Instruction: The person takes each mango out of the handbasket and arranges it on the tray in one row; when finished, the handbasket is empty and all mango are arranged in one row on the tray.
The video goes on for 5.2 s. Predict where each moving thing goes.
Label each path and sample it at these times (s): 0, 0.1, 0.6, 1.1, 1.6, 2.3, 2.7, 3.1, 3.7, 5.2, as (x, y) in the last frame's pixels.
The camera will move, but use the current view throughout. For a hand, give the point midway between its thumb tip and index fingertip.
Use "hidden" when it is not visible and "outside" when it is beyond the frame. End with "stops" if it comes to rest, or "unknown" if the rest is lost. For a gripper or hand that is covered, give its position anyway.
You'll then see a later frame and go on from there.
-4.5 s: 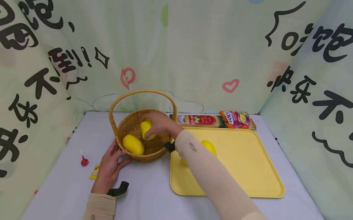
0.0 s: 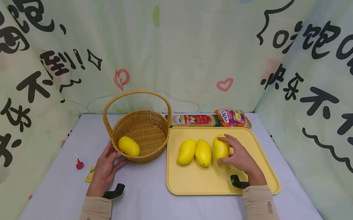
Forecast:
right hand: (221, 148) (221, 148) (220, 152) (219, 153) (219, 152) (225, 144) (217, 142) (191, 142) (159, 138) (131, 149)

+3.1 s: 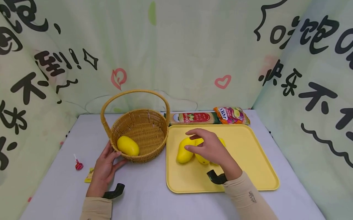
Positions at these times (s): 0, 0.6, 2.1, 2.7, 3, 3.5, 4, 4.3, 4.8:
yellow mango: (128, 146) (128, 146) (127, 146) (127, 147) (128, 147) (131, 148) (132, 148) (134, 147) (136, 142)
right hand: (190, 140) (158, 137) (130, 148) (130, 149) (130, 150) (132, 151) (134, 150) (135, 149) (138, 142)

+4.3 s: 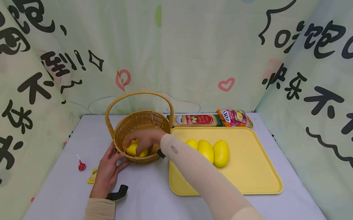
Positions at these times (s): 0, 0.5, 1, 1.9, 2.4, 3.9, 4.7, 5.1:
yellow mango: (137, 149) (139, 143) (145, 139) (164, 138) (185, 147) (213, 143) (224, 141) (228, 141)
right hand: (138, 151) (141, 143) (149, 138) (169, 139) (189, 148) (217, 142) (228, 140) (232, 140)

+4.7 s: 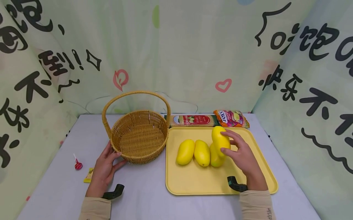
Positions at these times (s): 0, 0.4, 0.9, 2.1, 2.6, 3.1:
yellow mango: (221, 141) (224, 142) (229, 143) (235, 151) stops
right hand: (225, 140) (228, 140) (231, 140) (234, 148) stops

